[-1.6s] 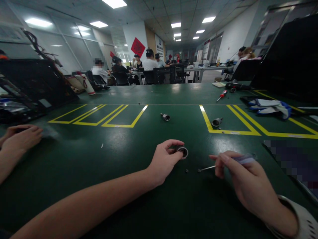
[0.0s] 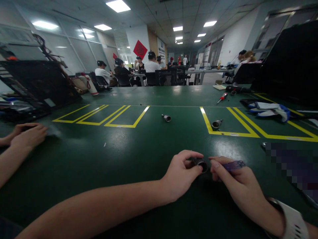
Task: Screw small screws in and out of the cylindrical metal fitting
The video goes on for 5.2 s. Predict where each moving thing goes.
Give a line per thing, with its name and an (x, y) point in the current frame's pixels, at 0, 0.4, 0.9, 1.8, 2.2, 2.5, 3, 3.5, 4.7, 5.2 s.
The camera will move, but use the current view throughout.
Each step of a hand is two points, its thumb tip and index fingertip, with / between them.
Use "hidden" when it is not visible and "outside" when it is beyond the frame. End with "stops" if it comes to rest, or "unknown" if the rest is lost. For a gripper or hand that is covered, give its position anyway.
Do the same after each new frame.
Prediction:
cylindrical metal fitting: (201, 166) (198, 163) (190, 154) (190, 158) (190, 159) (189, 160) (182, 148) (184, 149) (190, 158) (190, 159)
purple-handled screwdriver: (226, 167) (230, 164) (222, 170) (220, 187) (218, 189) (216, 191) (217, 166) (216, 170) (218, 183) (217, 186)
left hand: (203, 170)/(204, 158) (200, 165)/(201, 154) (191, 155)/(191, 144) (192, 157)/(194, 149) (192, 157)/(194, 149) (191, 157)/(194, 151) (184, 152)/(184, 140) (186, 152)/(184, 142) (190, 159)/(192, 151) (190, 159)/(194, 152)
right hand: (212, 162)/(213, 177) (217, 158)/(216, 172) (210, 165)/(212, 180) (211, 183)/(200, 176) (209, 184)/(198, 178) (207, 185)/(197, 179) (211, 162)/(206, 172) (206, 165)/(206, 179) (207, 181)/(198, 174) (209, 184)/(198, 178)

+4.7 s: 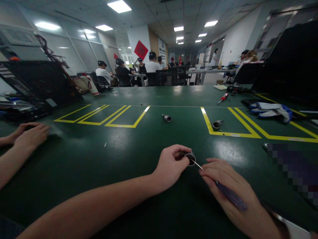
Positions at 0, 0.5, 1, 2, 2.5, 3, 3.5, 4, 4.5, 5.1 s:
cylindrical metal fitting: (190, 159) (190, 159) (190, 159) (190, 159) (155, 123) (161, 118) (160, 121) (175, 146) (177, 150) (175, 148)
purple-handled screwdriver: (219, 185) (218, 188) (217, 189) (219, 189) (209, 195) (206, 196) (211, 182) (212, 150) (204, 161) (198, 154)
left hand: (190, 159)/(193, 151) (190, 159)/(195, 152) (190, 159)/(194, 152) (189, 158)/(192, 152) (157, 123)/(157, 117) (162, 118)/(160, 114) (161, 125)/(161, 120) (181, 155)/(180, 145) (186, 155)/(181, 153) (183, 151)/(179, 151)
right hand: (207, 182)/(199, 175) (210, 185)/(198, 179) (210, 185)/(198, 178) (210, 185)/(200, 180) (203, 192)/(194, 189) (202, 190)/(193, 189) (204, 185)/(195, 177) (207, 142)/(201, 147) (197, 156)/(193, 164) (196, 149)/(191, 155)

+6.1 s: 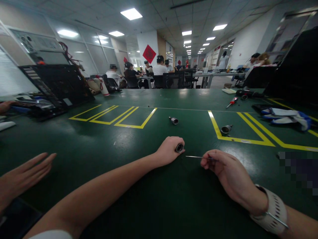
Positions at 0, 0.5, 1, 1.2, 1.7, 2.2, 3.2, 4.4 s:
cylindrical metal fitting: (179, 147) (181, 151) (184, 154) (182, 152) (183, 153) (182, 152) (182, 152) (177, 142)
left hand: (184, 151)/(182, 149) (187, 154)/(184, 151) (188, 156)/(185, 155) (188, 155)/(185, 154) (188, 156)/(185, 155) (189, 155)/(185, 154) (188, 154)/(185, 154) (184, 146)/(180, 141)
right hand: (208, 152)/(205, 158) (203, 155)/(197, 160) (200, 156)/(195, 162) (203, 149)/(198, 154) (198, 157)/(195, 165) (203, 148)/(199, 154) (203, 148)/(199, 154) (196, 154)/(193, 150)

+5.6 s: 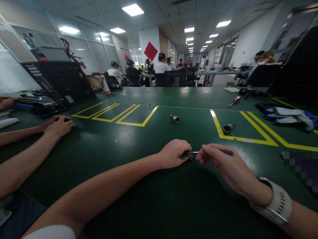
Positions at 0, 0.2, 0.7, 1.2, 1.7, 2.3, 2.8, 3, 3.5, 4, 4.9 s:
cylindrical metal fitting: (185, 155) (184, 153) (186, 155) (184, 151) (183, 150) (179, 142) (175, 135) (173, 133) (165, 126) (167, 131) (170, 137)
purple-handled screwdriver: (211, 153) (211, 153) (212, 154) (210, 152) (217, 153) (208, 154) (198, 158) (193, 156) (182, 142) (188, 134) (195, 136)
left hand: (191, 157)/(189, 157) (191, 156)/(188, 156) (192, 158)/(188, 157) (192, 155)/(187, 154) (184, 151)/(185, 150) (188, 151)/(186, 152) (185, 137)/(176, 135) (185, 135)/(174, 132) (174, 127)/(166, 126) (174, 136)/(167, 131) (178, 144)/(172, 136)
right hand: (202, 146)/(198, 156) (204, 147)/(199, 155) (203, 147)/(199, 157) (205, 144)/(204, 151) (213, 143)/(213, 153) (200, 152)/(196, 152) (193, 167)/(190, 161) (188, 166)/(185, 159) (180, 152)/(180, 152) (183, 138)/(181, 139) (191, 139)/(187, 137)

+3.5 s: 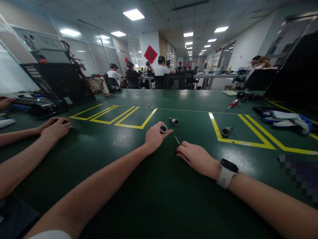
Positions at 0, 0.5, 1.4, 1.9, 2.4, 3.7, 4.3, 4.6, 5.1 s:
cylindrical metal fitting: (163, 129) (166, 133) (169, 140) (172, 143) (169, 134) (183, 163) (198, 183) (199, 187) (193, 175)
purple-handled screwdriver: (180, 145) (186, 137) (194, 139) (188, 144) (189, 171) (229, 196) (230, 189) (233, 183) (232, 187)
left hand: (173, 130)/(165, 129) (173, 139)/(165, 134) (177, 147)/(171, 139) (179, 153)/(174, 141) (181, 138)/(174, 134) (188, 169)/(189, 155) (204, 194)/(205, 175) (204, 198)/(207, 179) (199, 185)/(200, 168)
right hand: (179, 155)/(179, 155) (181, 141)/(180, 142) (189, 142)/(186, 140) (186, 150)/(182, 145) (194, 177)/(182, 173) (220, 192)/(225, 215) (219, 185)/(221, 206) (220, 178)/(223, 199) (221, 179)/(223, 200)

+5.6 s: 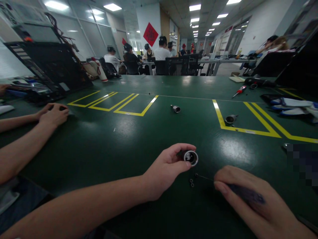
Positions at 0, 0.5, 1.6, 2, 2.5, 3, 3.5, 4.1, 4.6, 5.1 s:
cylindrical metal fitting: (190, 158) (190, 160) (186, 154) (186, 155) (188, 163) (187, 164) (183, 156) (186, 157) (190, 164) (188, 167)
purple-handled screwdriver: (231, 187) (227, 199) (233, 207) (222, 202) (218, 202) (214, 203) (225, 175) (230, 212) (230, 206) (226, 206)
small dark screw: (196, 175) hidden (194, 195) (191, 168) hidden hidden hidden hidden hidden hidden
left hand: (194, 166)/(197, 150) (193, 166)/(196, 152) (191, 159)/(192, 147) (189, 160)/(191, 148) (191, 164)/(194, 156) (190, 165)/(195, 158) (188, 160)/(191, 148) (190, 161)/(191, 150) (193, 168)/(198, 155) (189, 164)/(197, 159)
right hand: (218, 186)/(217, 196) (228, 215)/(217, 205) (217, 202)/(215, 215) (224, 212)/(212, 205) (224, 201)/(206, 198) (216, 207)/(204, 205) (219, 166)/(216, 180) (225, 205)/(220, 216) (224, 202)/(212, 197) (222, 206)/(212, 201)

